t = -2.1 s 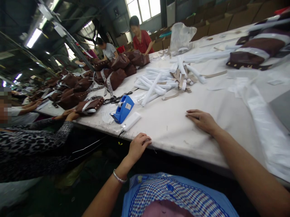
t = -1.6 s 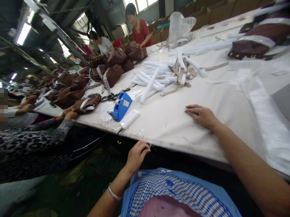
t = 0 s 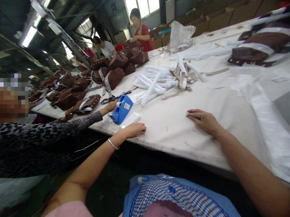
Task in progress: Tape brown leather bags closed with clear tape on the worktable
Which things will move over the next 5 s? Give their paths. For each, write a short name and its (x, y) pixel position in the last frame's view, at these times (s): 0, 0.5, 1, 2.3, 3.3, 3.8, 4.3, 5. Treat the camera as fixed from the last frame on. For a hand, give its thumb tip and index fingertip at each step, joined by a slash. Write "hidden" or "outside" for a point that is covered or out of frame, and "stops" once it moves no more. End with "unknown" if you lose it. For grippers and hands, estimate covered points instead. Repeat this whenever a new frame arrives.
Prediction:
left hand: (144, 133)/(144, 135) (128, 168)/(129, 171) (129, 138)/(130, 136) (123, 153)/(123, 154) (123, 141)/(123, 140) (131, 142)/(132, 143) (122, 142)/(122, 141) (128, 143)/(127, 143)

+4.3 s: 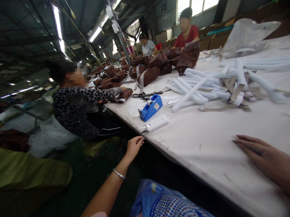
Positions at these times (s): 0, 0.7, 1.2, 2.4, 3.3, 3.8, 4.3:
left hand: (144, 139)/(144, 139) (150, 143)/(148, 142) (148, 142)/(147, 141) (141, 135)/(141, 135) (143, 133)/(143, 133) (137, 132)/(137, 134) (141, 133)/(141, 135)

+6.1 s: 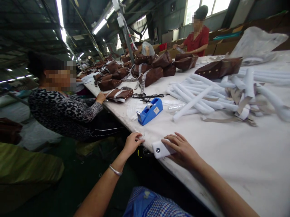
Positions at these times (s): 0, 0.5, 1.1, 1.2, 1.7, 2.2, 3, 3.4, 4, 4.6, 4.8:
clear tape scrap: hidden hidden hidden hidden hidden hidden (137, 133) (137, 140) (118, 140) hidden hidden
left hand: (144, 140)/(142, 137) (140, 147)/(147, 142) (135, 132)/(133, 132) (135, 132)/(134, 132) (140, 137)/(141, 136) (141, 138)/(141, 139) (137, 136)/(137, 134) (138, 141)/(136, 138) (121, 139)/(120, 141) (145, 137)/(145, 136) (145, 138)/(144, 139)

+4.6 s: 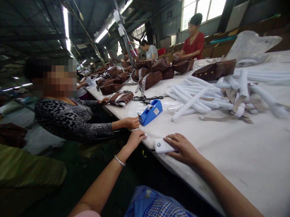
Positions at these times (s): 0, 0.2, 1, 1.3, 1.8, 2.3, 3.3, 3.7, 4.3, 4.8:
left hand: (146, 137)/(146, 136) (146, 138)/(146, 139) (130, 131)/(129, 130) (135, 131)/(137, 131) (143, 132)/(142, 132) (129, 130)/(131, 132) (137, 133)/(134, 138) (134, 136)/(130, 141) (122, 135)/(121, 138) (137, 131)/(134, 135)

